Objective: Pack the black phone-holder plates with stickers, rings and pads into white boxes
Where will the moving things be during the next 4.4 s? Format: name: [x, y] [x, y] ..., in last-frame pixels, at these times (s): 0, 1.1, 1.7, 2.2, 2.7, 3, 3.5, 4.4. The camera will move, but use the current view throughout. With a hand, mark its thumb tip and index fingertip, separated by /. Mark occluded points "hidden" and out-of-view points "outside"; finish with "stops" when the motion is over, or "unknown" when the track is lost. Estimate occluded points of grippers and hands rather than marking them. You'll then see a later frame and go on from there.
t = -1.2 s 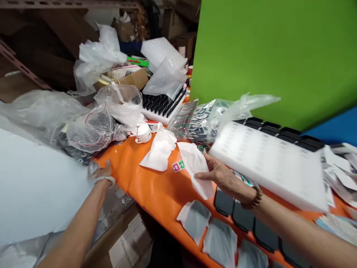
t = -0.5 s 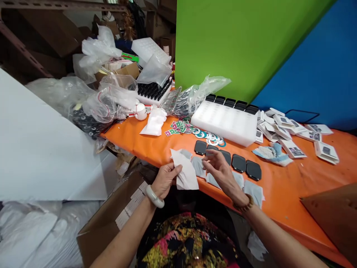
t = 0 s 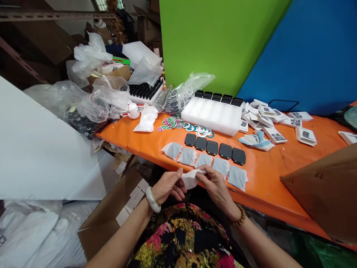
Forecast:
white protective sleeve: [191, 179] [198, 211] [214, 187] [224, 185] [224, 176] [225, 177] [226, 178] [235, 179]
black phone-holder plate: [239, 156] [239, 156] [239, 156] [239, 156] [239, 156] [239, 156] [237, 157] [248, 161]
left hand: [184, 168]/[183, 182] [206, 182]/[196, 183] [228, 170]/[215, 173] [235, 166]/[224, 168] [229, 168]/[227, 172] [231, 168]/[230, 173] [231, 168]/[229, 172] [234, 171]/[232, 174]
right hand: [194, 173]/[194, 177] [208, 180]/[208, 183] [228, 169]/[227, 170] [238, 170]/[237, 171] [238, 162]/[236, 162] [243, 153]/[243, 147] [240, 156]/[242, 150] [260, 158]/[266, 156]

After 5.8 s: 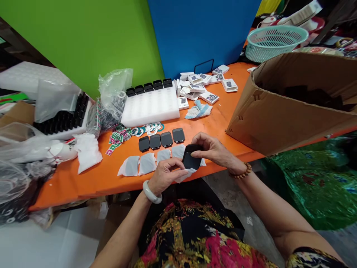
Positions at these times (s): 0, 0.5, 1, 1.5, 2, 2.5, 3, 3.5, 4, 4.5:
white protective sleeve: [185, 175] [185, 192] [186, 186] [185, 186] [185, 190] [184, 205] [183, 226] [190, 234] [186, 210] [185, 200]
black phone-holder plate: [192, 157] [193, 161] [183, 150] [181, 150] [178, 156] [176, 173] [170, 224] [173, 233] [170, 202] [170, 190]
left hand: [189, 171]/[184, 172] [187, 166]/[181, 168] [180, 157]/[173, 161] [178, 158]/[172, 162] [178, 162]/[172, 166] [180, 175]/[173, 179] [177, 198]/[167, 200] [180, 207]/[171, 209] [178, 192]/[172, 198] [180, 187]/[175, 191]
right hand: [192, 155]/[195, 146] [190, 156]/[192, 148] [194, 164]/[194, 166] [194, 164]/[193, 168] [199, 161]/[197, 163] [193, 175]/[190, 179] [196, 200]/[193, 207] [200, 201]/[200, 207] [190, 189]/[183, 168] [183, 183]/[178, 166]

